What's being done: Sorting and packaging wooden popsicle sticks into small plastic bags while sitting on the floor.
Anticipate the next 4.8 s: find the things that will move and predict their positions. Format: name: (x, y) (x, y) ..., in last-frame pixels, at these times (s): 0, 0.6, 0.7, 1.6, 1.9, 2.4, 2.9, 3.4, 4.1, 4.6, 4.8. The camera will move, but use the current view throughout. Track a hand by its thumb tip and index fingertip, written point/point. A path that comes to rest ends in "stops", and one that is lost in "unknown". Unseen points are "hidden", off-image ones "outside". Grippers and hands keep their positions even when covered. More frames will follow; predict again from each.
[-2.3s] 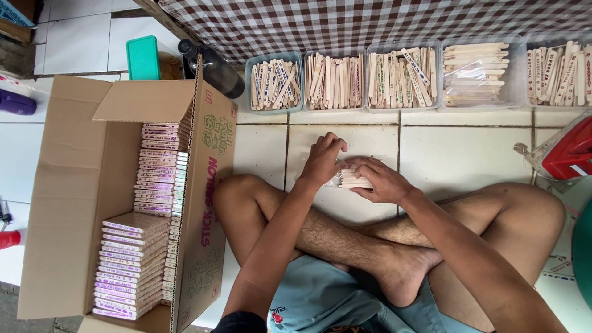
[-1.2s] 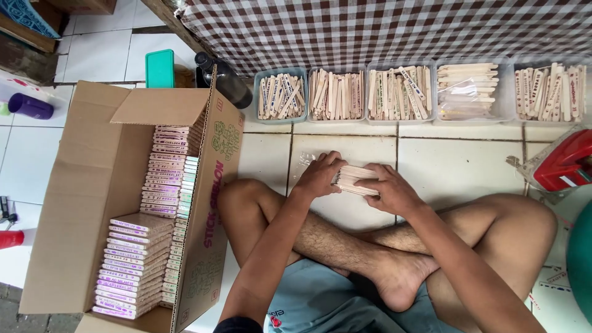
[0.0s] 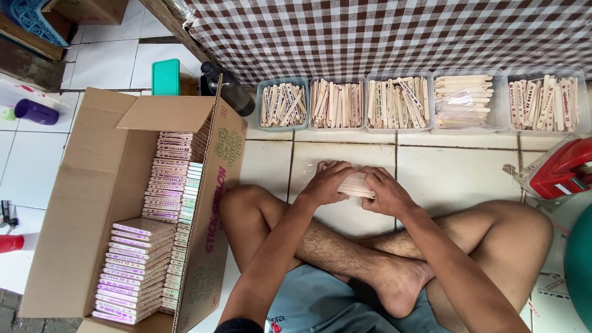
clear plastic bag of popsicle sticks: (353, 184) (354, 182) (353, 184) (348, 176) (346, 175) (345, 172) (345, 173) (347, 176) (341, 173) stops
left hand: (346, 199)/(356, 171) (348, 197)/(353, 172) (351, 199)/(355, 175) (367, 198)/(354, 159) (370, 201)/(355, 159) (371, 200)/(356, 156) (371, 201)/(355, 157) (372, 200)/(355, 156) (358, 181)/(349, 157) (354, 165)/(339, 150) (353, 163)/(340, 153)
right hand: (362, 199)/(371, 187) (368, 196)/(366, 174) (360, 197)/(358, 176) (368, 185)/(367, 166) (371, 174)/(371, 160) (377, 163)/(376, 151) (379, 169)/(376, 165) (369, 184)/(368, 176) (384, 163)/(384, 161) (374, 108)/(383, 106) (384, 104)/(386, 107)

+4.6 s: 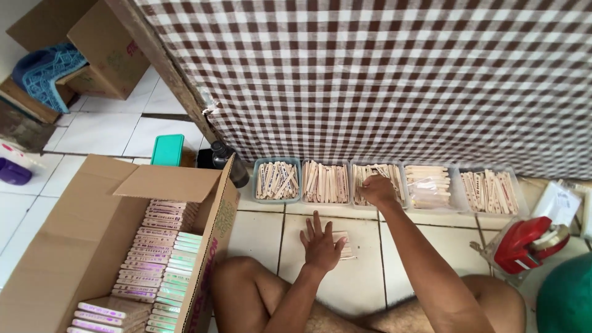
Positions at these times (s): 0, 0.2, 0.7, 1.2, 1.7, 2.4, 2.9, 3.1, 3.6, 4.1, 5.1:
clear plastic bag of popsicle sticks: (337, 245) (337, 245) (337, 245) (337, 245) (337, 245) (334, 245) (334, 246) (335, 246) (336, 245) (330, 247) (345, 256)
printed wooden popsicle stick: hidden hidden hidden (350, 235) (364, 246) (358, 256) (359, 257) (357, 256) (361, 249) (364, 237) (364, 249)
left hand: (345, 238)/(329, 224) (344, 237)/(330, 227) (342, 241)/(330, 234) (354, 233)/(356, 234) (339, 233)/(348, 232) (337, 259)/(335, 234) (342, 262)/(335, 233) (342, 261)/(335, 233) (346, 260)/(335, 232) (355, 245)/(356, 229) (344, 270)/(349, 237)
right hand: (357, 187)/(364, 185) (364, 184)/(366, 186) (362, 191)/(363, 190) (356, 249)/(355, 248) (378, 256)/(373, 253) (369, 255)/(365, 252) (375, 259)/(371, 256) (368, 258)/(364, 253) (357, 259)/(357, 247) (371, 242)/(365, 243) (366, 254)/(365, 246)

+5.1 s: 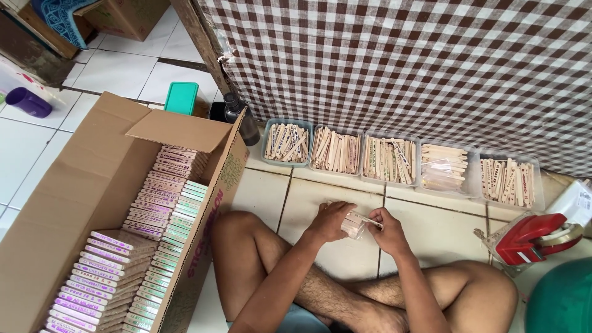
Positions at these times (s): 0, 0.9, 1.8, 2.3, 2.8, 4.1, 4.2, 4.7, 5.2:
printed wooden popsicle stick: (367, 219) (385, 225) (366, 217) hidden hidden hidden hidden hidden hidden
left hand: (345, 235)/(354, 205) (363, 217)/(357, 202) (351, 240)/(359, 211) (343, 227)/(343, 208) (407, 237)/(414, 222) outside outside outside (497, 237)/(496, 218)
right hand: (369, 224)/(370, 216) (386, 228)/(387, 222) (369, 219)/(365, 212) (583, 273)/(576, 264) outside outside outside outside outside

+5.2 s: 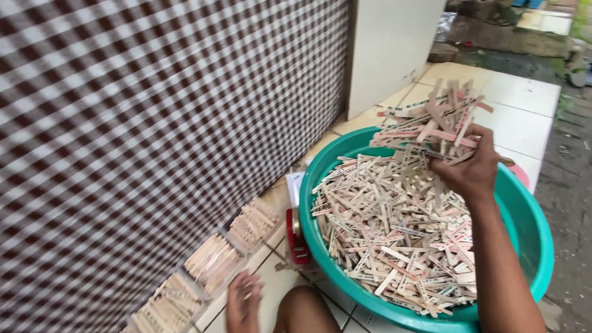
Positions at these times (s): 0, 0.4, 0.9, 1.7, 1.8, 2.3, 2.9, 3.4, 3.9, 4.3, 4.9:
large handful of loose popsicle sticks: (435, 125) (391, 111) (213, 249) outside outside outside outside stops
left hand: (256, 289)/(247, 274) outside outside outside outside outside outside outside outside outside outside
right hand: (434, 161)/(464, 133) (392, 152)/(425, 126) (216, 297)/(217, 260) outside outside outside outside outside outside outside outside

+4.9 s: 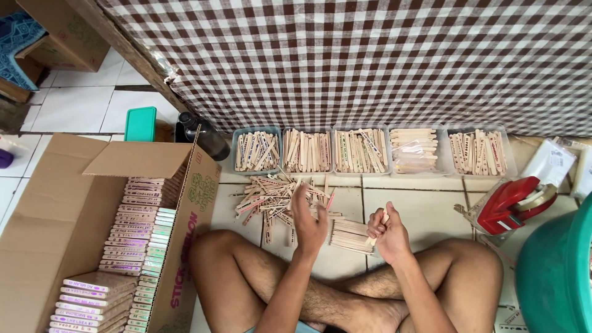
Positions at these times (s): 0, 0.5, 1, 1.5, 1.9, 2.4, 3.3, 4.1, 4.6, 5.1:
small bunch of popsicle sticks: (377, 228) (379, 224) (365, 211) (363, 207) (361, 203) (350, 204) (330, 205) (328, 198) (337, 196) (367, 201)
left hand: (322, 205)/(311, 184) (372, 238)/(372, 245) (340, 212)/(341, 218) (310, 214)/(311, 214) (316, 201)/(319, 214) (289, 198)/(297, 202) (296, 194)/(301, 191) (296, 193)/(303, 185) (300, 195)/(309, 189) (309, 200)/(302, 188)
right hand: (391, 203)/(378, 224) (404, 204)/(383, 205) (371, 202)/(358, 202) (316, 209)/(321, 203) (343, 213)/(344, 209) (326, 198)/(332, 207) (317, 210)/(320, 208) (308, 197)/(312, 197) (324, 190)/(325, 190) (348, 198)/(351, 200)

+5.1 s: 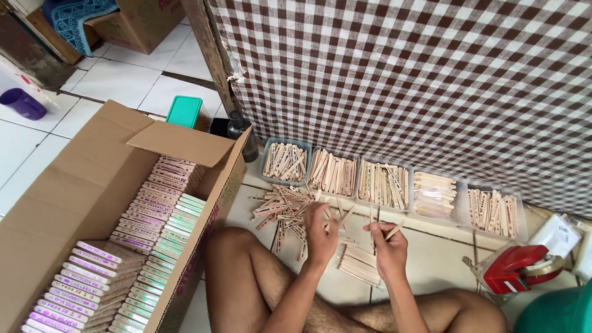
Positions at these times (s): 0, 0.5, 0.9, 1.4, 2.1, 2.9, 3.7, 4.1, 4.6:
clear plastic bag of popsicle sticks: (359, 264) (359, 264) (359, 264) (359, 264) (359, 264) (364, 263) (370, 241) stops
single wooden popsicle stick: (373, 231) (360, 244) (361, 250) (356, 240) (351, 241) (400, 248) (389, 250) (388, 244) (391, 243)
left hand: (336, 219)/(332, 205) (360, 232)/(358, 218) (360, 233)/(361, 224) (348, 226)/(349, 221) (345, 223)/(344, 215) (365, 281)/(377, 257) (379, 247)/(380, 229) (379, 242)/(380, 228) (381, 240)/(381, 227)
right hand: (373, 225)/(376, 228) (382, 242)/(373, 241) (370, 243)/(367, 245) (364, 252)/(358, 239) (358, 263)/(359, 254) (404, 249)/(406, 252) (398, 254)/(394, 252) (396, 250)/(392, 246) (395, 247)/(392, 242)

